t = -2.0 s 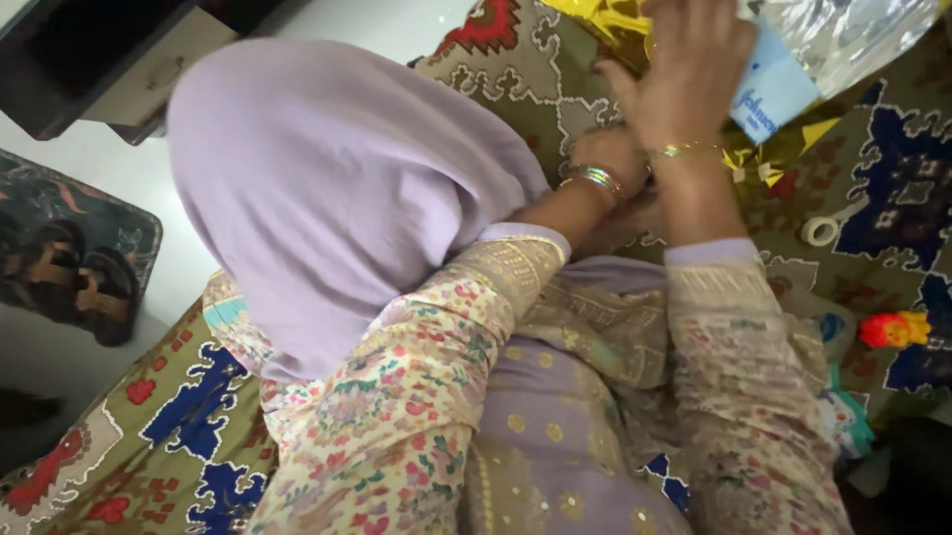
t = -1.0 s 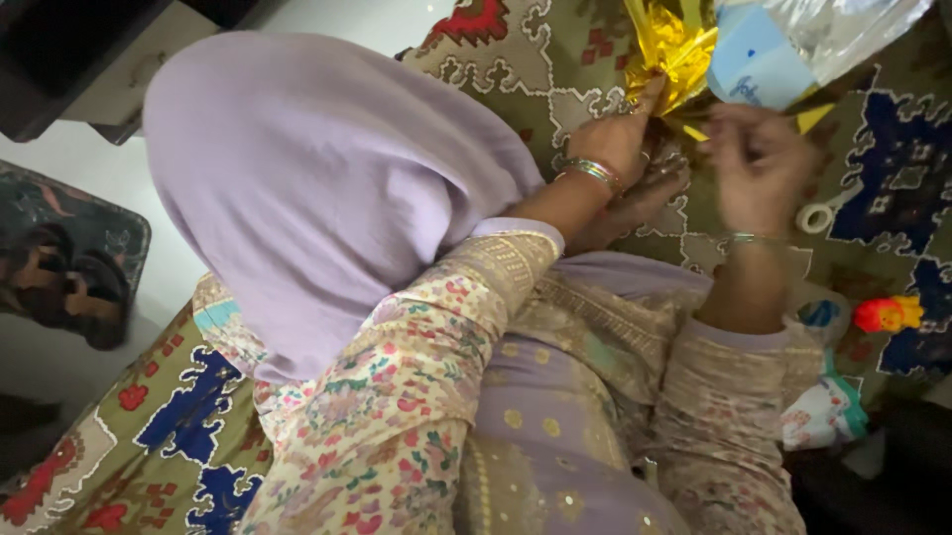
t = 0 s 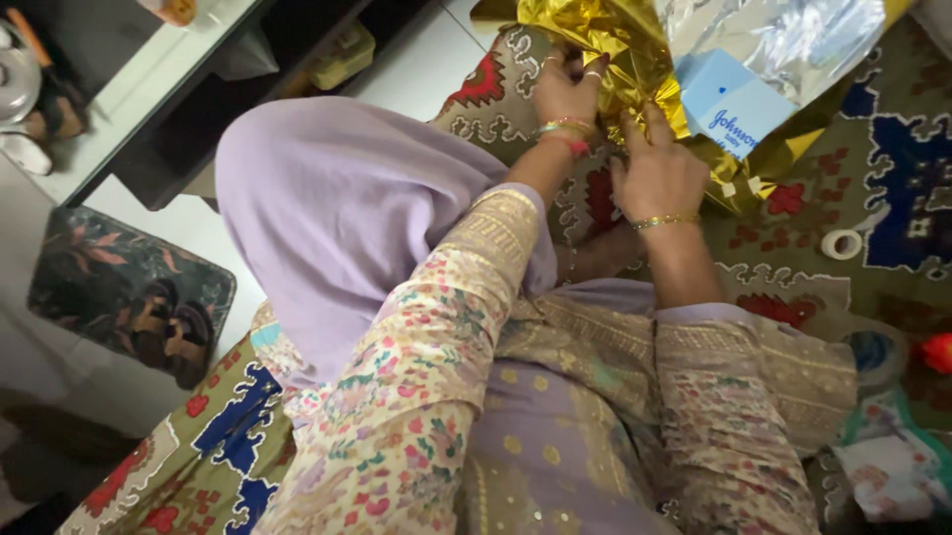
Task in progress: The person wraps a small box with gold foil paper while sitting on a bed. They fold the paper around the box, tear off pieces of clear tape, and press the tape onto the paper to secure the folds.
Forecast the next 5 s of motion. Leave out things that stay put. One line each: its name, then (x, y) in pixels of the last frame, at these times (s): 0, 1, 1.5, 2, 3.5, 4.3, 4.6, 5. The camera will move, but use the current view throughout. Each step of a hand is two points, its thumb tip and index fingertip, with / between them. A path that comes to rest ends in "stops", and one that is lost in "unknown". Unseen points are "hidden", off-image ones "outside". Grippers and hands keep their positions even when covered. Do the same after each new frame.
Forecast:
gold foil wrapping paper: (714, 67) (697, 98) (702, 98) (676, 83) (676, 82) (648, 111) (650, 114) (649, 126)
blue Johnson's baby gift box: (733, 101) (733, 101) (733, 101) (733, 101) (762, 94) (782, 124) stops
left hand: (606, 59)/(580, 46) (619, 107)/(592, 92) (620, 91)/(610, 93) (622, 92)/(613, 85) (654, 112)/(652, 121) (690, 165)/(685, 164) (691, 171)/(683, 171) (689, 194)/(689, 176)
right hand: (614, 163)/(630, 116) (620, 169)/(648, 123) (611, 169)/(651, 123) (637, 160)/(650, 121) (685, 112)/(709, 111) (837, 198)/(841, 185) (773, 199)/(772, 189) (762, 196)/(768, 189)

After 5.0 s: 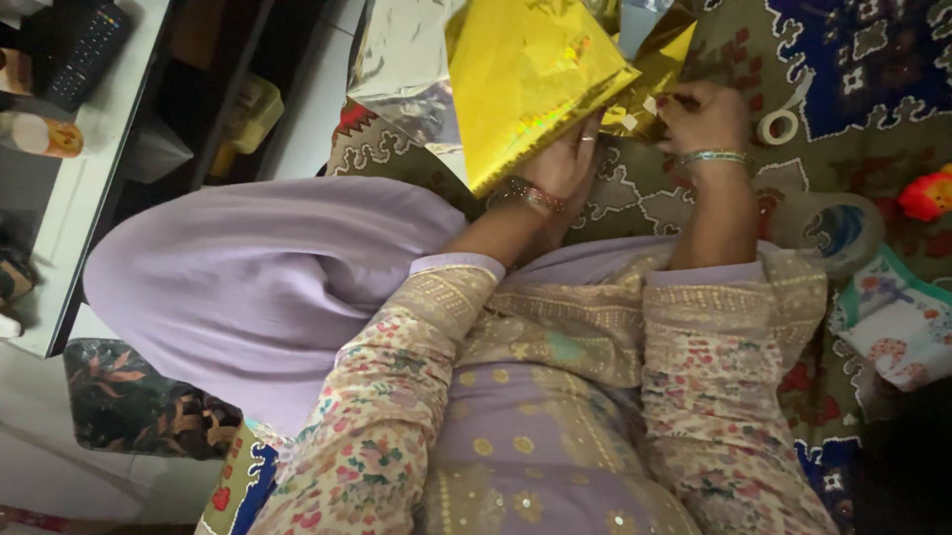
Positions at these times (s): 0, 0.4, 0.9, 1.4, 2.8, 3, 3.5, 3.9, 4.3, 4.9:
gold foil wrapping paper: (528, 77) (541, 79) (537, 72) (697, 41) (724, 50) (714, 52) (710, 54) (695, 63) (695, 65) (687, 53)
left hand: (593, 127)/(588, 108) (588, 124)/(598, 116) (595, 130)/(603, 97) (585, 122)/(607, 69) (582, 138)/(612, 87) (590, 133)/(618, 91) (586, 129)/(613, 101) (592, 131)/(609, 99) (592, 134)/(611, 92) (548, 65)/(516, 38)
right hand: (662, 101)/(668, 90) (669, 98)/(684, 72) (581, 133)/(587, 69) (814, 77)/(828, 72) (908, 102)/(921, 93) (709, 120)/(715, 103) (622, 143)/(628, 114) (665, 146)/(679, 136) (664, 107)/(666, 116) (652, 106)/(660, 104)

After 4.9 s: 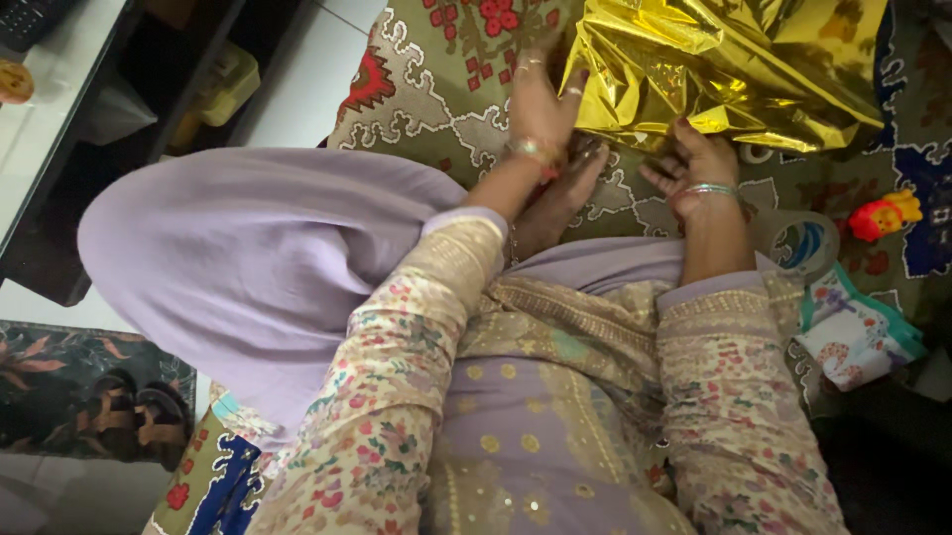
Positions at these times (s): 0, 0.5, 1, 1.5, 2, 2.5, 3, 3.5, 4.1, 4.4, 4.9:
gold foil wrapping paper: (721, 71) (683, 26) (642, 49) (675, 52) (686, 64) (661, 55) (658, 55) (656, 56) (663, 62) (658, 65) (655, 64)
left hand: (584, 67)/(554, 37) (577, 54)/(554, 20) (578, 75)/(558, 36) (584, 58)/(572, 28) (579, 40)/(562, 19) (540, 29)/(512, 5) (492, 99)/(501, 20) (514, 81)/(519, 56) (532, 86)/(546, 71) (553, 95)/(559, 81) (560, 109)/(564, 95)
right hand: (679, 120)/(684, 119) (693, 28)/(714, 18) outside (709, 113)/(718, 127) (631, 148)/(640, 129) (662, 87)/(664, 91) (670, 90)/(672, 89) (682, 79)/(678, 79) (691, 91)/(701, 97) (683, 100)/(677, 106) (683, 103)/(676, 107)

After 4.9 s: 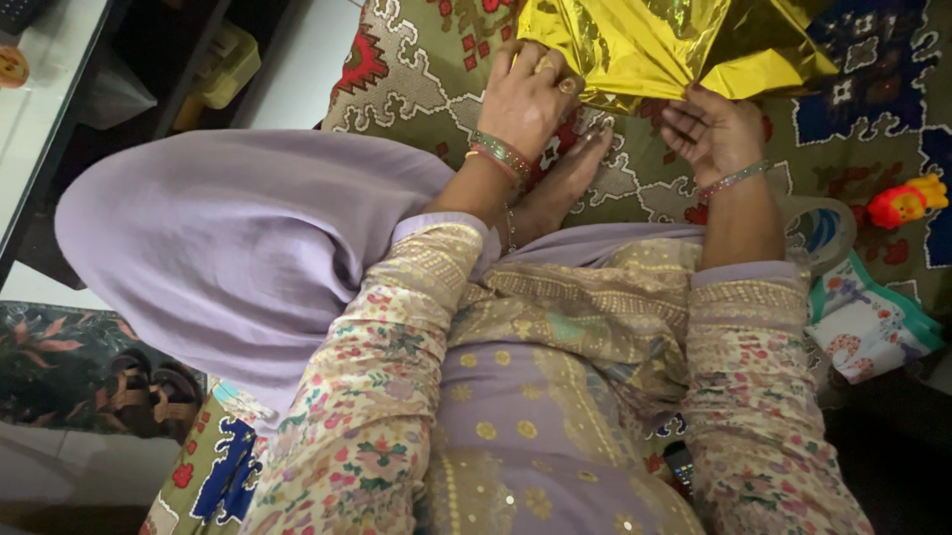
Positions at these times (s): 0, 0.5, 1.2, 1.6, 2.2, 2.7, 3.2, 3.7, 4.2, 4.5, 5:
gold foil wrapping paper: (669, 48) (661, 35) (661, 32) (661, 32) (676, 21) (560, 17) (552, 17) (576, 15) (572, 8) (557, 11) (506, 14)
small white tape roll: hidden hidden hidden hidden hidden hidden hidden (727, 90) (736, 104) (742, 114) (742, 114)
left hand: (569, 98)/(573, 83) (574, 96)/(574, 90) (574, 105)/(587, 87) (582, 109)/(587, 95) (570, 97)/(581, 41) (423, 16)/(437, 2) (479, 34)/(398, 8) (448, 0)/outside outside outside (391, 17)/(378, 16)
right hand: (697, 89)/(690, 93) (676, 104)/(673, 103) (653, 105)/(654, 103) (631, 130)/(637, 102) (652, 124)/(677, 84) (650, 112)/(694, 49) (645, 104)/(662, 84) (717, 111)/(731, 94) (695, 106)/(710, 77) (616, 120)/(638, 50) (635, 103)/(665, 38)

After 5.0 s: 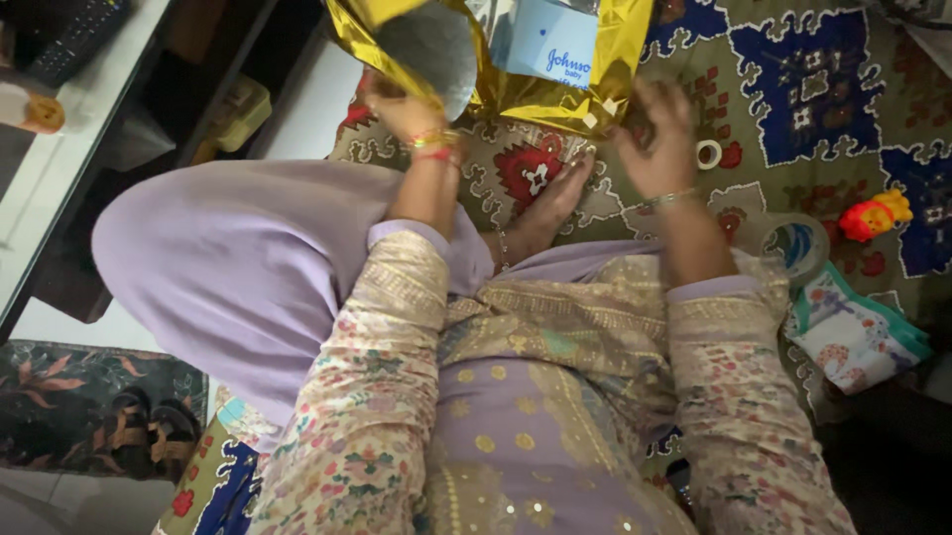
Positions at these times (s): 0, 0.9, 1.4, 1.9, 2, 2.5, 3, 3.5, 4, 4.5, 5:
gold foil wrapping paper: (498, 59) (526, 51) (547, 50) (569, 50) (572, 49) (590, 42) (570, 35) (593, 37) (576, 25) (553, 32) (557, 16)
blue Johnson's baby gift box: (550, 45) (550, 45) (558, 26) (569, 28) (572, 28) (576, 26) (584, 48) (587, 59) stops
left hand: (395, 62)/(383, 61) (522, 80)/(494, 59) (524, 68)/(518, 58) (546, 58)/(524, 47) (550, 49)/(528, 42) (567, 45)/(537, 3) (577, 79)/(536, 26) (540, 18)/outside (475, 97)/(472, 79) (476, 66)/(469, 57) (500, 41)/(512, 24)
right hand: (615, 135)/(639, 79) (615, 124)/(619, 97) (545, 128)/(549, 92) (544, 132)/(550, 91) (543, 136)/(549, 92) (541, 134)/(547, 94) (652, 85)/(704, 46) (657, 98)/(707, 63) (643, 88)/(690, 46) (658, 85)/(702, 54) (667, 87)/(704, 53)

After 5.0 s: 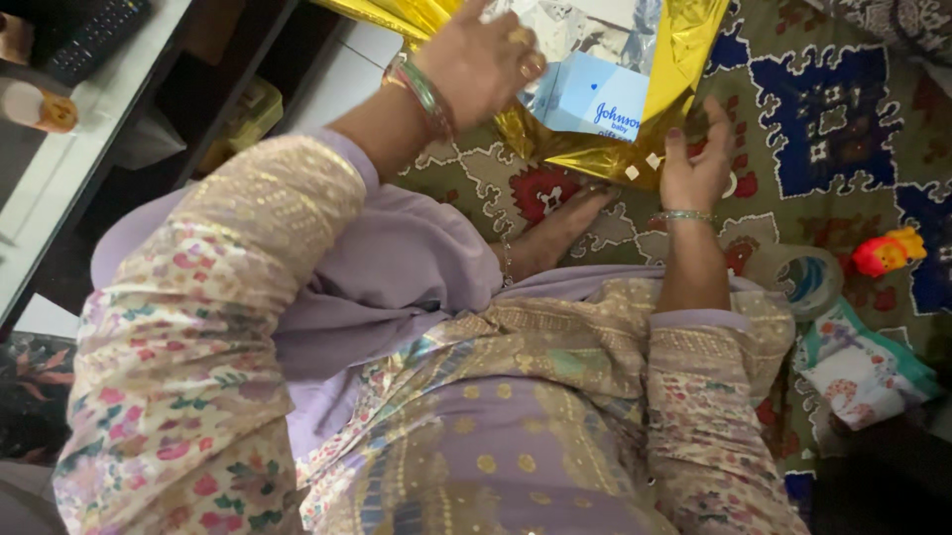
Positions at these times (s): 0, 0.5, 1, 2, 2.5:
gold foil wrapping paper: (573, 59) (556, 66) (524, 54) stops
blue Johnson's baby gift box: (595, 98) (595, 98) (616, 104) stops
left hand: (517, 78)/(530, 63) (603, 231)/(643, 200) (660, 199)/(682, 144) (672, 188)/(701, 126) (680, 189)/(711, 127)
right hand: (674, 132)/(711, 103) (716, 100)/(740, 89) (709, 97)/(738, 79) (711, 81)/(716, 81) (719, 80)/(720, 74)

